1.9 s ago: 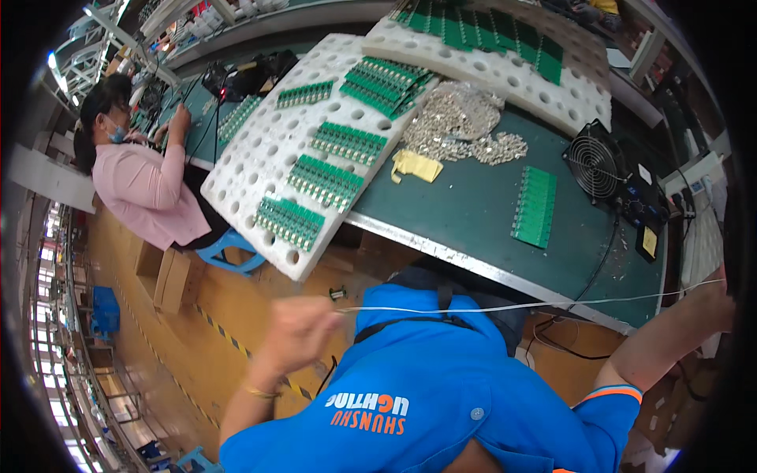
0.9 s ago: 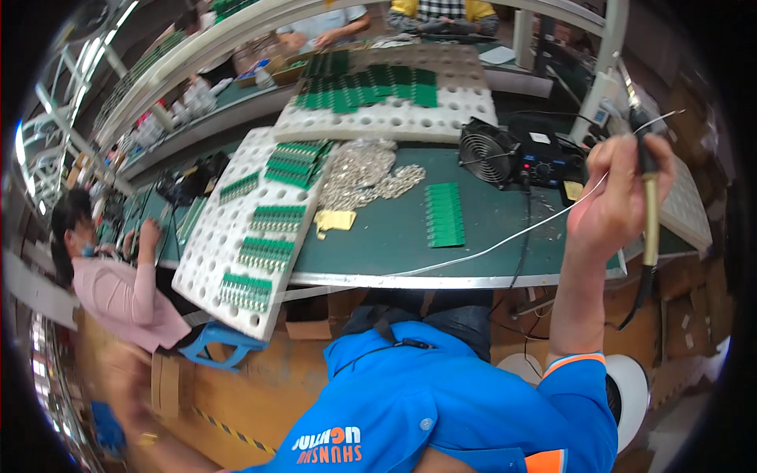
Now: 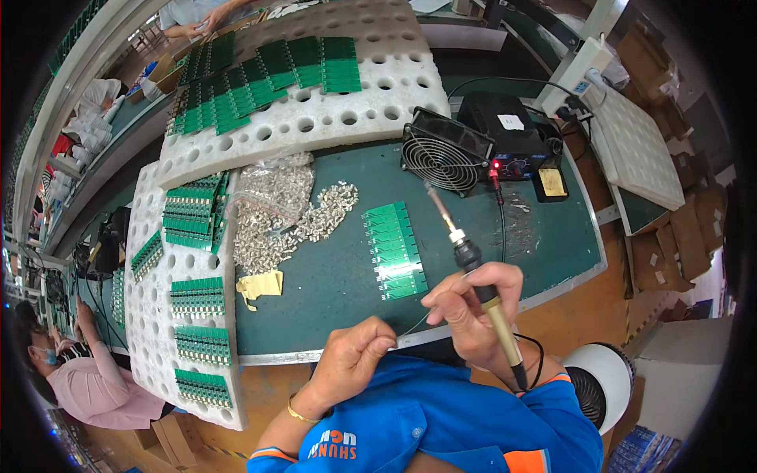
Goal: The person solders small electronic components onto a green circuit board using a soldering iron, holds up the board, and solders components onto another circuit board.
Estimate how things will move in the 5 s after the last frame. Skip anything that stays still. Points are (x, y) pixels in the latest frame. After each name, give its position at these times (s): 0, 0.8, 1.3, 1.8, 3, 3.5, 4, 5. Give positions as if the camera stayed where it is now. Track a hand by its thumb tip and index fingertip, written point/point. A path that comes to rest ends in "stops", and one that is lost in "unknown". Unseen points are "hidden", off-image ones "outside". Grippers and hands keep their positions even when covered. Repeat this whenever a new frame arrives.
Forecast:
soldering iron with gold handle: (483, 287) (444, 262) (441, 243) (441, 244) (430, 244) (430, 245) (427, 247) (414, 267)
thin silver solder wire: (409, 330) (375, 302) (348, 243) (350, 243) (355, 240) stops
left hand: (391, 336)/(389, 343) (361, 321)/(363, 324) (337, 258)/(336, 260) (343, 252)/(342, 254) (346, 253)/(345, 252) stops
right hand: (436, 303)/(465, 280) (403, 273)/(426, 246) (457, 260)/(435, 227) (417, 246)/(416, 231) (405, 246)/(407, 230) (406, 247)/(406, 232) (405, 250)/(404, 233) (389, 286)/(398, 250)

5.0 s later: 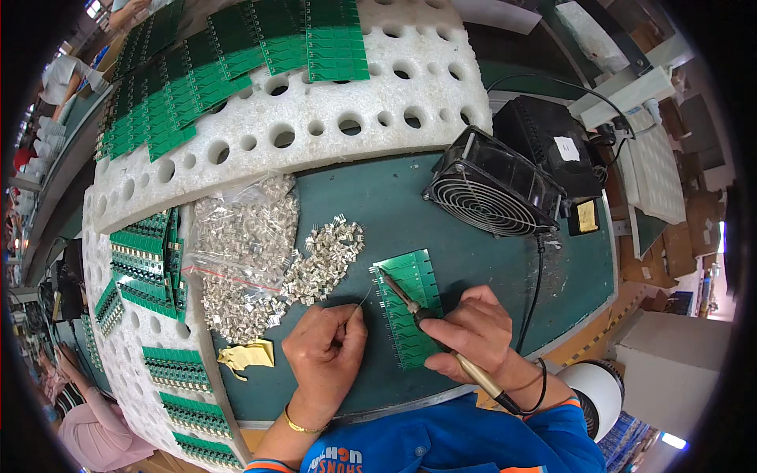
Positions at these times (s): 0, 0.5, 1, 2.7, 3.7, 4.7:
soldering iron with gold handle: (445, 344) (446, 345) (445, 345) (462, 317) (475, 330) (466, 329)
right hand: (413, 366)/(424, 323) (413, 370)/(423, 328) (411, 372)/(422, 328) (433, 318)/(435, 300) (453, 330)/(458, 314) (439, 330)/(442, 313)

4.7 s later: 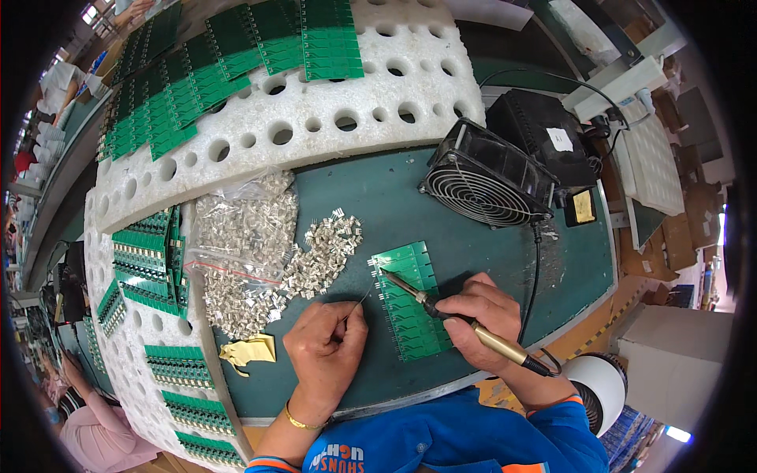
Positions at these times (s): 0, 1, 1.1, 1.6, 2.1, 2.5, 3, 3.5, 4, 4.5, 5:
soldering iron with gold handle: (465, 319) (460, 326) (460, 326) (455, 334) (450, 343) (449, 343) (459, 343) stops
right hand: (438, 321)/(441, 303) (434, 331)/(438, 308) (433, 332)/(439, 307) (429, 351)/(435, 317) (429, 366)/(432, 323) (429, 365)/(432, 323) (431, 362)/(440, 324) (443, 352)/(446, 325) (444, 343)/(444, 323) stops

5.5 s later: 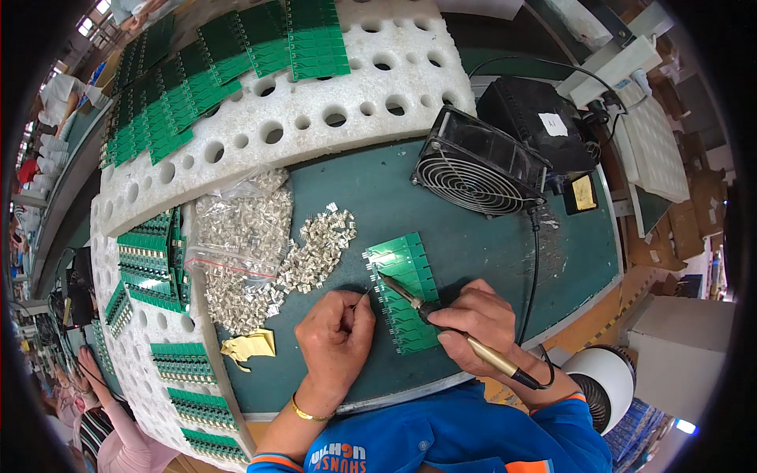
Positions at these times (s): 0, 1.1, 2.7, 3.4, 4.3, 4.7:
soldering iron with gold handle: (455, 331) (448, 345) (461, 328) (471, 336) (464, 337) (464, 336)
right hand: (436, 339)/(434, 315) (427, 366)/(431, 325) (442, 333)/(445, 312) (449, 348)/(453, 322) (447, 341)/(445, 321) (446, 340)/(444, 321)

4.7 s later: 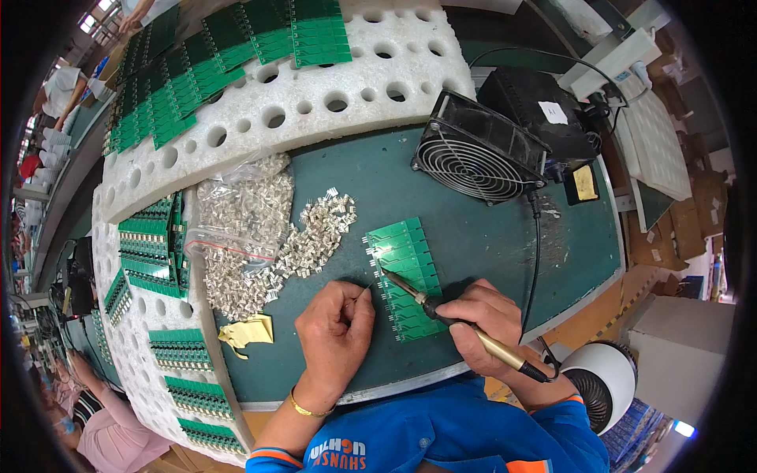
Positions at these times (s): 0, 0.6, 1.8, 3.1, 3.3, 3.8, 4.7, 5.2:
soldering iron with gold handle: (464, 323) (460, 327) (455, 337) (466, 332) (466, 331) (469, 334) (470, 338) (471, 346)
thin silver solder wire: (370, 285) (369, 287) (373, 287) (362, 288) (361, 287) (356, 295) (365, 296) (372, 301)
right hand: (445, 327)/(443, 308) (442, 329)/(442, 311) (437, 348)/(441, 319) (447, 346)/(450, 314) (447, 343)/(453, 315) (451, 343)/(454, 317) (455, 344)/(455, 324) (455, 349)/(455, 330)

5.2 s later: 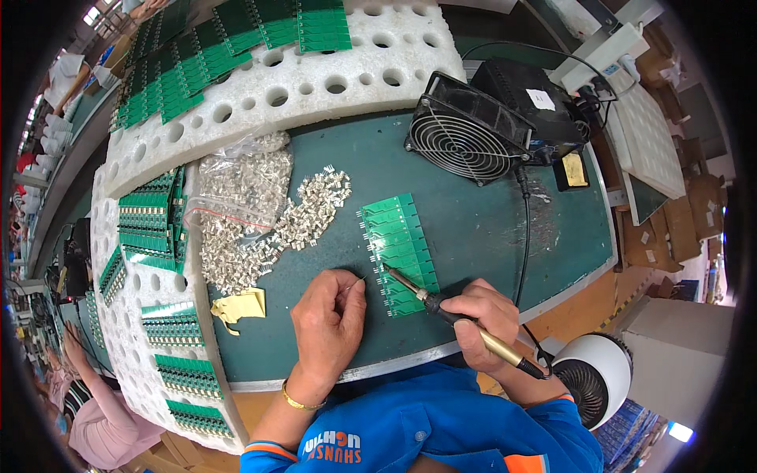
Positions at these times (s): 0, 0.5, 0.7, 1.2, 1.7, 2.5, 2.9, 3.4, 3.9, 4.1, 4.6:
soldering iron with gold handle: (464, 320) (461, 319) (461, 318) (461, 318) (459, 320) (456, 324) (454, 330) stops
right hand: (447, 323)/(447, 304) (448, 321)/(446, 305) (450, 320)/(446, 303) (443, 321)/(443, 304) (443, 322)/(443, 305) (440, 326)/(441, 308) (438, 335)/(441, 313) (429, 348)/(437, 320) stops

